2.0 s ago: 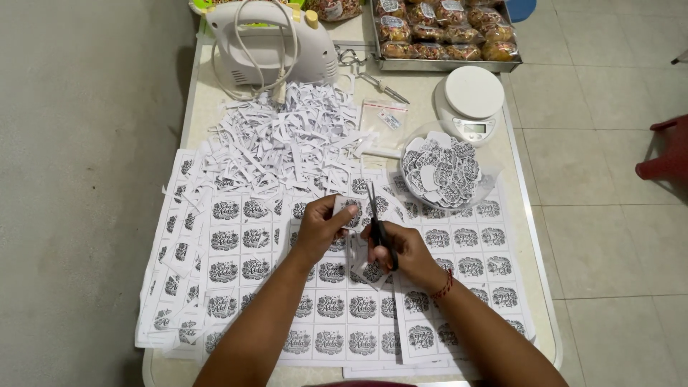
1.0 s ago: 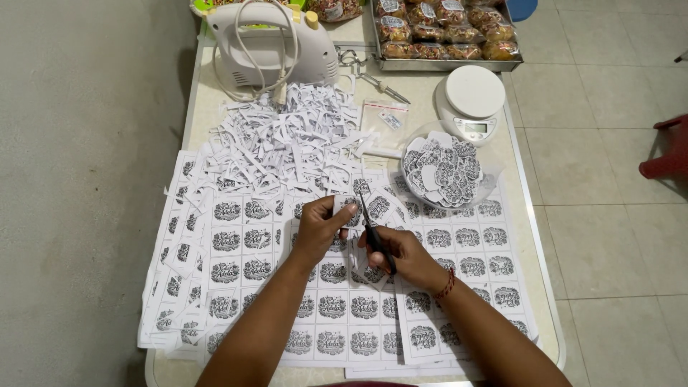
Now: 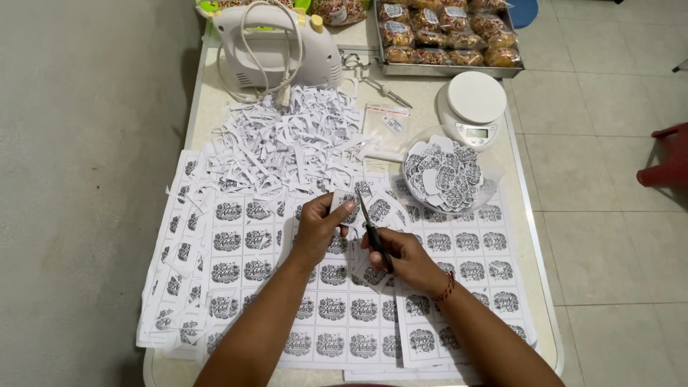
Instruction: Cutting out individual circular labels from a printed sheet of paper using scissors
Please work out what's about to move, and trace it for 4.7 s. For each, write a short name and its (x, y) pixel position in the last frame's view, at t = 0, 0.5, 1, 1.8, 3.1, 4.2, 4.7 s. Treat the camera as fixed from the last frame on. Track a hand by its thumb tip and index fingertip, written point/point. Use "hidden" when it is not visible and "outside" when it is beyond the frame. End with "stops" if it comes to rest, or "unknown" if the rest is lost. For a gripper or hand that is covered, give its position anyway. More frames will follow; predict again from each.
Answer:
small printed paper label: (346, 206) (342, 202) (335, 197) (339, 205) (342, 210) stops
left hand: (353, 203)/(351, 211) (346, 198)/(347, 205) (336, 191)/(338, 199) (349, 201)/(349, 209) (355, 209)/(350, 213) (346, 211)/(340, 214) (346, 209)/(343, 215)

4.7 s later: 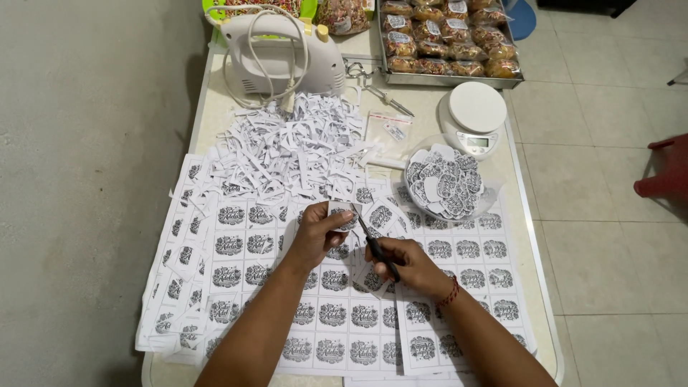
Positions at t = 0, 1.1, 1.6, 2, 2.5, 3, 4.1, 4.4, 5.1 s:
left hand: (349, 214)/(346, 220) (362, 217)/(362, 226) (356, 217)/(350, 222) (348, 210)/(348, 206) (349, 212)/(349, 205) (349, 208)/(346, 207) (351, 205)/(343, 219) stops

